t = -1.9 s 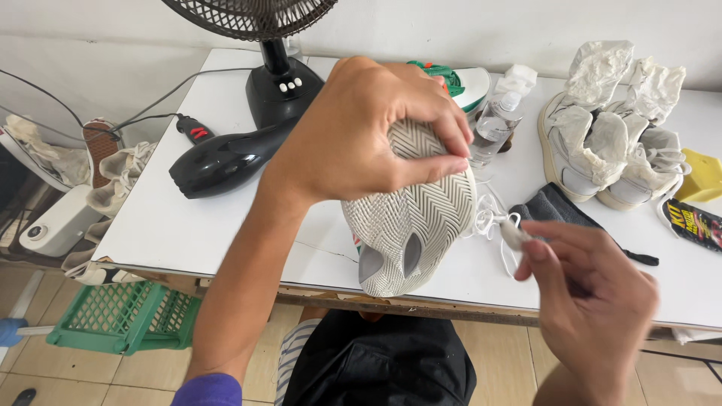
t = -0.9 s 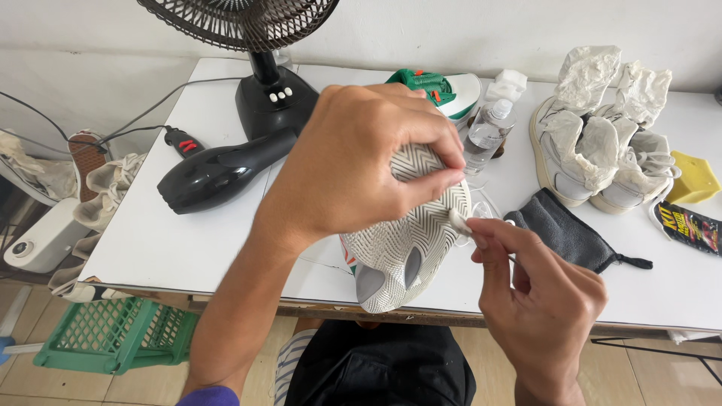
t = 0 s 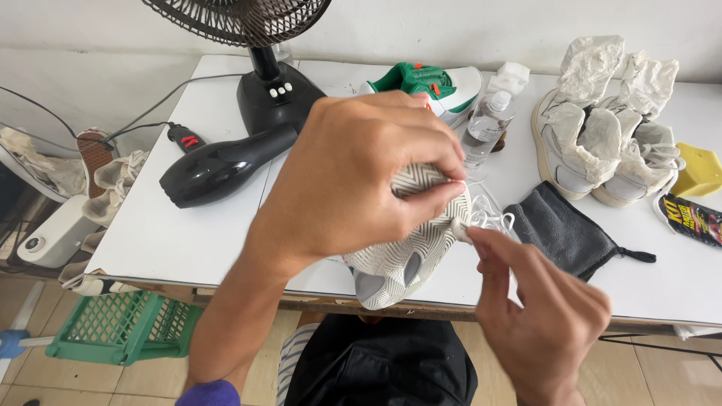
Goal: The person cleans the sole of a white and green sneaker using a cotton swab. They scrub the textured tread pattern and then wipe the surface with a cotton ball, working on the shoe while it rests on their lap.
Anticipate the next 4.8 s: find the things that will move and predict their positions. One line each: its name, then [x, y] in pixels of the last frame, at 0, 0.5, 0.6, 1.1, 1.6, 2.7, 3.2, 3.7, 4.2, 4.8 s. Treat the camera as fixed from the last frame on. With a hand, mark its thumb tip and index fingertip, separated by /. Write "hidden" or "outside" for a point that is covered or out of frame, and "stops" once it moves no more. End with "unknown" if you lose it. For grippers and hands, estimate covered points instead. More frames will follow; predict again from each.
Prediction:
white and green sneaker: [415, 237] [402, 230] [403, 224] [398, 224] [438, 208] [441, 224] [440, 211] [424, 195] [419, 194] [435, 207]
cotton swab on metal tweezers: [460, 230] [489, 243] [467, 245] [459, 238] [498, 255] [537, 261] [482, 240] [472, 236] [469, 218] [483, 235]
left hand: [460, 178]/[451, 182] [441, 168]/[445, 158] [406, 188]/[420, 150] [384, 195]/[402, 173] [448, 218]/[475, 198] [435, 198]/[467, 175] [433, 178]/[454, 165] [413, 171]/[435, 156] [419, 160]/[445, 137] [438, 167]/[459, 145]
right hand: [486, 235]/[472, 233] [507, 251]/[500, 243] [488, 250]/[478, 244] [496, 237]/[482, 236] [535, 252]/[512, 254] [560, 260]/[553, 261] [521, 238]/[500, 239] [520, 236]/[489, 240] [497, 215]/[473, 222] [515, 234]/[503, 232]

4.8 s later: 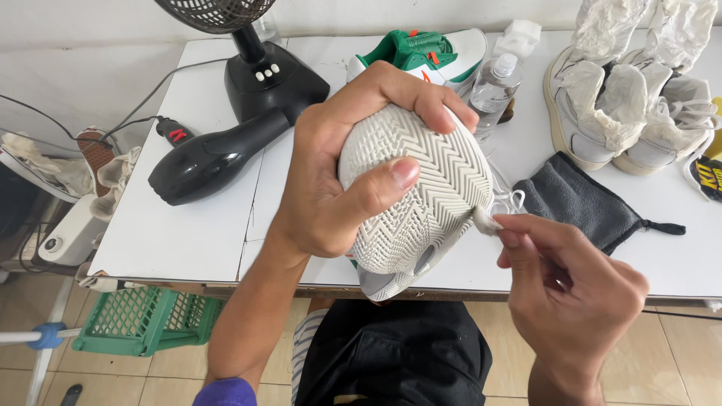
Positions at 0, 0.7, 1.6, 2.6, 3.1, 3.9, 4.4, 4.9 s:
white and green sneaker: [415, 205] [359, 225] [294, 222] [351, 235] [381, 240] [368, 211] [408, 217] [409, 261]
cotton swab on metal tweezers: [486, 222] [487, 250] [404, 205] [467, 210] [498, 228] [476, 218] [508, 223] [520, 245]
left hand: [413, 160]/[443, 127] [309, 194]/[334, 156] [239, 204]/[272, 169] [320, 196]/[354, 165] [364, 211]/[400, 184] [342, 189]/[382, 167] [392, 198]/[430, 177] [391, 235]/[429, 205]
right hand: [522, 220]/[508, 218] [506, 254]/[499, 248] [461, 210]/[429, 207] [506, 210]/[490, 214] [552, 223]/[515, 230] [555, 239]/[496, 221] [597, 241]/[526, 225] [546, 248]/[542, 256]

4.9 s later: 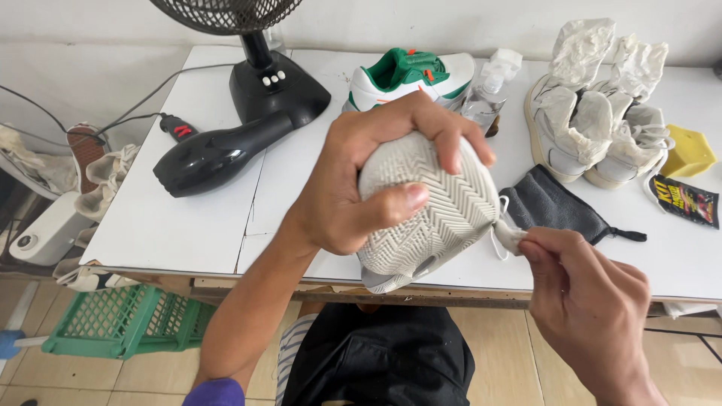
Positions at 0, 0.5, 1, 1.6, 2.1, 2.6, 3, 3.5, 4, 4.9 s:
white and green sneaker: [433, 214] [419, 196] [420, 198] [416, 189] [416, 191] [423, 206] [404, 191] [411, 191] [396, 213] [381, 205]
cotton swab on metal tweezers: [510, 237] [494, 222] [517, 231] [489, 216] [486, 219] [496, 226] [494, 222] [491, 230] [538, 234] [487, 224]
left hand: [422, 188]/[449, 172] [409, 175]/[433, 161] [409, 168]/[432, 152] [400, 165]/[418, 148] [405, 180]/[426, 168] [409, 196]/[429, 180] [387, 168]/[407, 149] [397, 189]/[424, 177] [385, 202]/[407, 187] [362, 199]/[383, 182]
right hand: [533, 239]/[529, 246] [512, 227]/[510, 228] [543, 239]/[536, 241] [515, 219]/[508, 224] [525, 219]/[500, 223] [510, 223]/[508, 242] [512, 222]/[506, 236] [526, 224]/[510, 240] [559, 235]/[552, 237] [510, 226]/[506, 234]

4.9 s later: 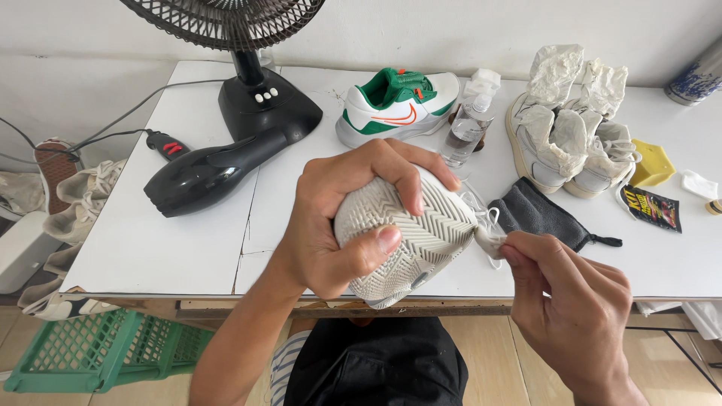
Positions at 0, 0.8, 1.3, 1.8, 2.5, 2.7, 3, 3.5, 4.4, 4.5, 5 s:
white and green sneaker: [413, 235] [446, 250] [436, 250] [422, 229] [342, 170] [337, 164] [337, 167] [347, 164] [363, 152] [366, 150] [354, 149]
cotton swab on metal tweezers: [491, 241] [536, 258] [508, 262] [541, 267] [440, 279] [433, 278] [421, 270] [420, 230] [416, 196] hidden hidden
left hand: [396, 229]/[413, 212] [429, 264]/[457, 244] [428, 277]/[456, 256] [429, 226]/[449, 192] [288, 97]/[291, 82] [267, 101]/[274, 87] [269, 110]/[276, 100] [294, 114]/[294, 92] [335, 112]/[321, 83] [337, 111]/[323, 81] [316, 107]/[309, 83]
right hand: [513, 243]/[509, 251] [559, 263]/[556, 270] [534, 256]/[530, 266] [568, 283]/[560, 287] [449, 284]/[446, 296] [438, 279]/[438, 293] [423, 268]/[413, 265] [438, 234]/[419, 222] [421, 200]/[400, 189] [434, 200]/[407, 191] [418, 206]/[403, 201]

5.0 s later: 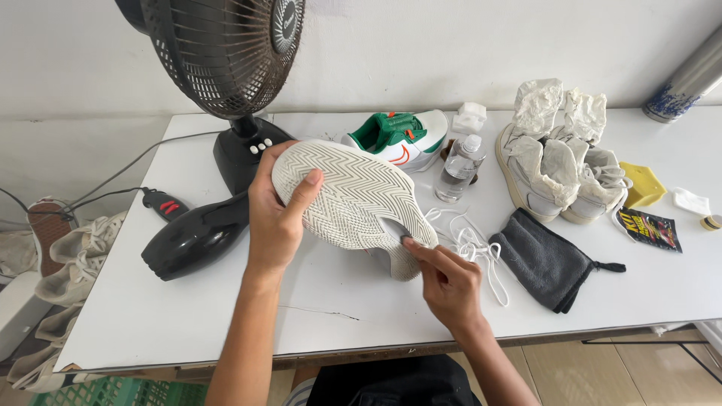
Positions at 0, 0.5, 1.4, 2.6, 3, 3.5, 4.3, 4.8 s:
white and green sneaker: [354, 203] [351, 214] [328, 267] [326, 236] stops
white and green sneaker: [397, 140] [397, 140] [397, 140] [397, 140] [397, 140] [397, 140] [378, 107] [503, 242]
cotton swab on metal tweezers: hidden hidden [445, 281] [420, 271] [422, 277] stops
left hand: [315, 170]/[306, 146] [303, 180]/[301, 163] [250, 273]/[241, 230] [387, 323]/[398, 315] [408, 287]/[415, 269] [409, 272]/[400, 240] [404, 279]/[378, 234] [397, 297]/[383, 219]
right hand: [421, 251]/[406, 248] [416, 250]/[395, 241] [450, 293]/[448, 279] [433, 283]/[426, 275] [440, 263]/[436, 253] [378, 158]/[380, 161] [362, 112]/[391, 124] [538, 242]/[567, 238]

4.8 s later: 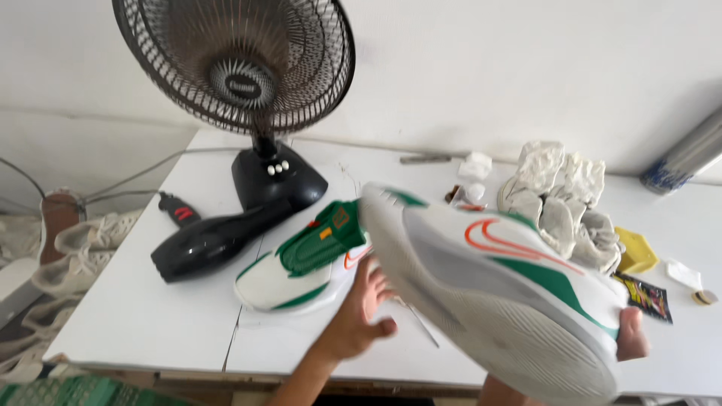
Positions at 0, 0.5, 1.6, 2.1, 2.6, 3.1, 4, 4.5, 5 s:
white and green sneaker: [496, 288] [389, 246] [401, 252] [399, 254] [402, 255] [405, 254] [390, 293] [381, 324] [384, 358]
left hand: [389, 328]/[384, 251] [363, 263]/[319, 198] [357, 266]/[354, 201] [349, 266]/[349, 200] [305, 264]/[354, 202] [325, 255]/[354, 201] [309, 286]/[320, 225] [278, 349]/[296, 274] outside/[283, 330]
right hand: [529, 292]/[557, 292] [467, 336]/[444, 311] [418, 321]/[408, 320] [418, 304]/[419, 317] [422, 302]/[422, 307] [426, 303]/[429, 304] [440, 321]/[437, 334] [453, 332]/[443, 336] [422, 321]/[415, 314]

